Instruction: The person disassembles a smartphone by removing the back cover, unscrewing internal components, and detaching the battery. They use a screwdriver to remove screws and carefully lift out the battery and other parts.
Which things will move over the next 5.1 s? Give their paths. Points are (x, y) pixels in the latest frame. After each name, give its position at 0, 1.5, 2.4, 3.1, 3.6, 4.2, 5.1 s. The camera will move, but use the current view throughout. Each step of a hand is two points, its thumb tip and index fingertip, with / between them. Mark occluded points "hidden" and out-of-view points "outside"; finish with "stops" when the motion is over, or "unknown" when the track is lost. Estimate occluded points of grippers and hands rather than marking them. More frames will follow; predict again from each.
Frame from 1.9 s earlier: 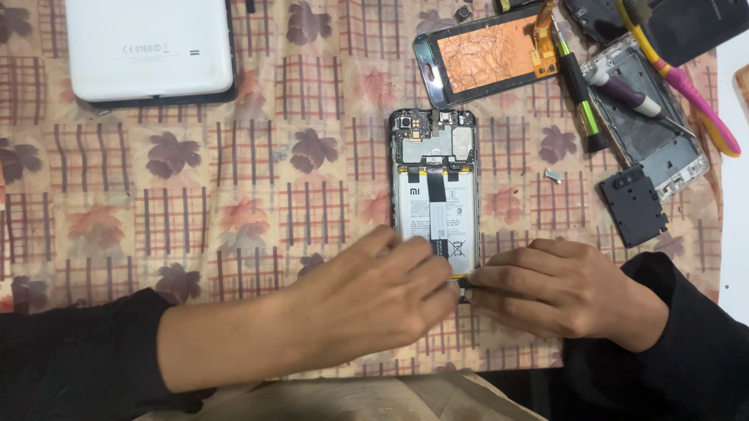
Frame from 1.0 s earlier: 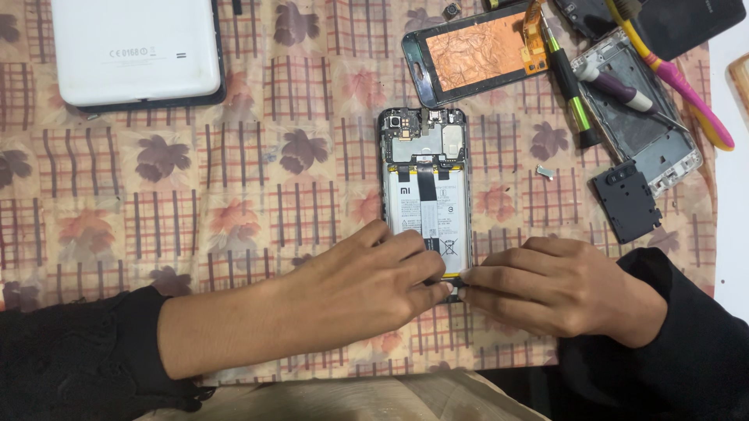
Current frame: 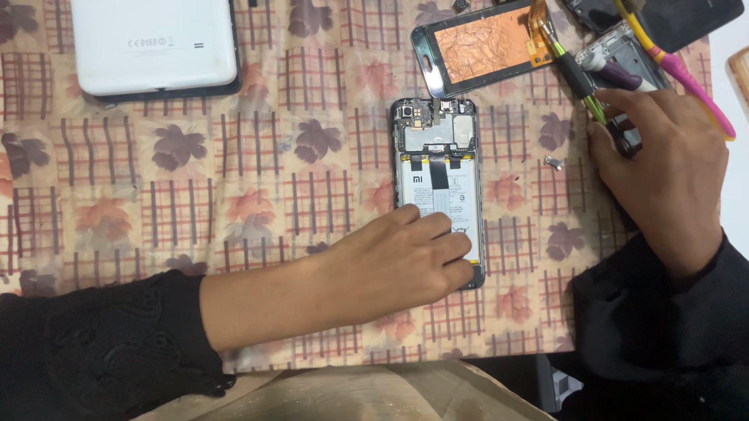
green and black screwdriver: (585, 91) (659, 121) (662, 234) (594, 312) (591, 319) (577, 324) (582, 308)
left hand: (425, 273)/(446, 268) (421, 266)/(451, 262) (466, 285)/(474, 268) (460, 296)/(482, 251) (459, 299)/(482, 255) (457, 296)/(482, 258) (454, 286)/(487, 251)
right hand: (597, 132)/(607, 99) (595, 142)/(740, 101) (581, 239)/(746, 216) (541, 324)/(542, 289) (534, 321)/(536, 288) (684, 349)/(542, 303) (535, 318)/(544, 282)

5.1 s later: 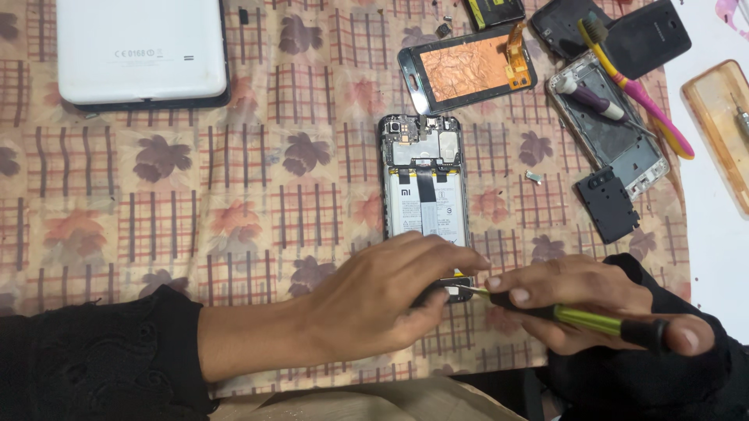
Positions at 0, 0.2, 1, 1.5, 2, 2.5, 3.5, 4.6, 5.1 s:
green and black screwdriver: (564, 315) (558, 315) (497, 293) (522, 306) (515, 315) (524, 313) (519, 305) (503, 311) (495, 324)
left hand: (442, 298)/(472, 263) (438, 278)/(462, 250) (400, 238)/(418, 230) (330, 276)/(339, 253) (331, 257)/(338, 236) (319, 256)/(342, 242) (341, 269)/(353, 259) (346, 272)/(357, 262) (351, 268)/(354, 257)
right hand: (520, 328)/(527, 292) (509, 327)/(522, 293) (481, 330)/(516, 287) (558, 329)/(502, 301) (594, 329)/(513, 291) (582, 315)/(502, 315) (595, 313)/(491, 304) (558, 312)/(482, 296) (558, 325)/(494, 309)

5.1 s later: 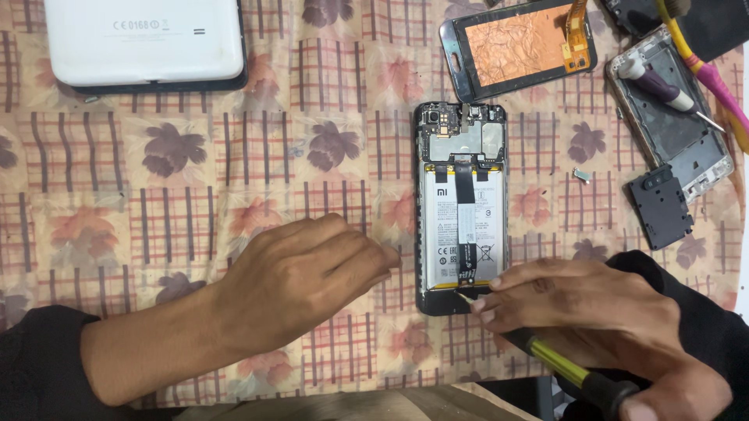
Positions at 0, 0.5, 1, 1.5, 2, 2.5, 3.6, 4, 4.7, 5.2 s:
green and black screwdriver: (541, 350) (608, 324) (523, 383) (528, 383) (529, 380) (530, 381) (560, 383) (552, 374) (549, 352) (547, 361)
left hand: (375, 271)/(380, 259) (398, 298)/(403, 274) (424, 326)/(420, 286) (422, 326)/(419, 287) (420, 327)/(417, 287) (427, 335)/(428, 288) (404, 296)/(417, 270) stops
right hand: (622, 365)/(536, 330) (548, 345)/(510, 306) (570, 398)/(571, 387) (563, 398)/(572, 387) (583, 383)/(581, 381) (577, 392)/(586, 385) (522, 369)/(521, 344) (610, 382)/(526, 363) (618, 370)/(541, 345) (599, 373)/(525, 316)

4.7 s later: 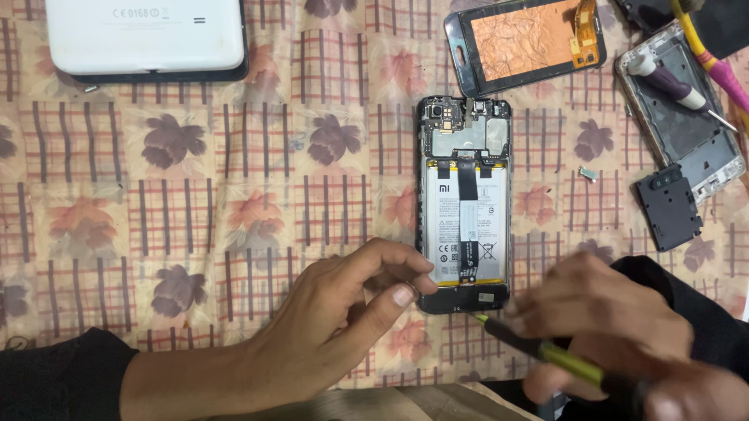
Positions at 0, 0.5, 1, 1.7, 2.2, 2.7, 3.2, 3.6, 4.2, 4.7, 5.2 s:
green and black screwdriver: (556, 355) (554, 365) (553, 356) (553, 377) (552, 372) (552, 365) (546, 349) (543, 359) (570, 341) (582, 353) (571, 348)
right hand: (628, 376)/(548, 347) (609, 379)/(532, 318) (549, 385)/(527, 346) (552, 384)/(507, 358) (541, 356)/(526, 326) (552, 357)/(514, 344) (533, 373)/(521, 347) (555, 363)/(507, 340) (514, 362)/(514, 338) (542, 349)/(551, 315) (540, 349)/(557, 323)

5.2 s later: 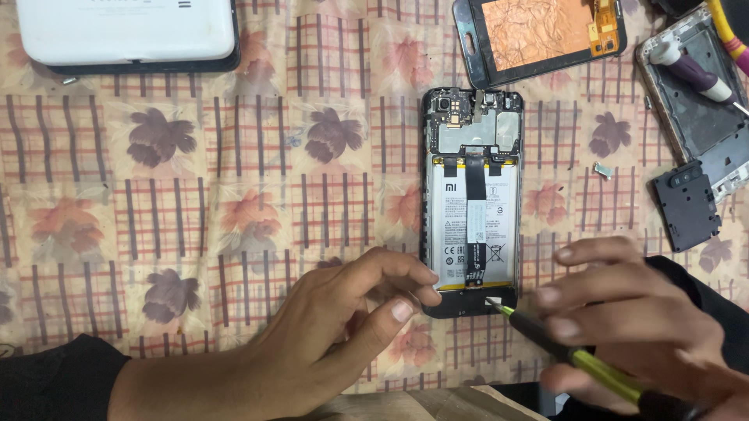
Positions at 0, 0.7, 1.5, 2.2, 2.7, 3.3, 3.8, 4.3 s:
green and black screwdriver: (585, 361) (581, 369) (599, 360) (600, 365) (594, 363) (598, 363) (612, 379) (603, 385)
left hand: (403, 307)/(424, 277) (398, 309)/(418, 283) (401, 311)/(421, 283) (400, 309)/(421, 285) (398, 308)/(418, 286) (398, 309)/(421, 281) (425, 346)/(440, 311) (426, 347)/(424, 331)
right hand: (551, 360)/(572, 335) (602, 374)/(591, 359) (559, 349)/(617, 328) (605, 388)/(604, 350) (596, 380)/(592, 347) (620, 367)/(589, 340) (575, 366)/(591, 356) (563, 378)/(581, 361)

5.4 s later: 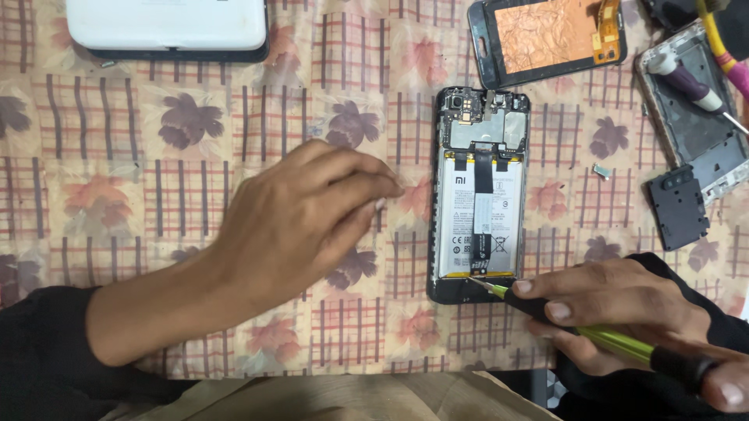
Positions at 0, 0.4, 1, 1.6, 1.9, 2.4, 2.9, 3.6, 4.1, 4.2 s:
green and black screwdriver: (591, 332) (581, 330) (569, 340) (566, 346) (579, 326) (576, 329) (575, 329) (581, 321) (576, 334) (574, 330)
left hand: (369, 206)/(383, 194) (418, 277)/(420, 274) (418, 274)/(420, 270) (409, 273)/(417, 265) (411, 276)/(417, 264) (416, 277)/(420, 265) stops
right hand: (541, 330)/(562, 301) (539, 340)/(594, 326) (532, 366)/(665, 391) (616, 388)/(671, 374) (562, 371)/(683, 364) (544, 365)/(643, 340) (553, 356)/(646, 365) (567, 333)/(575, 286) (554, 359)/(643, 361) (557, 347)/(623, 337)

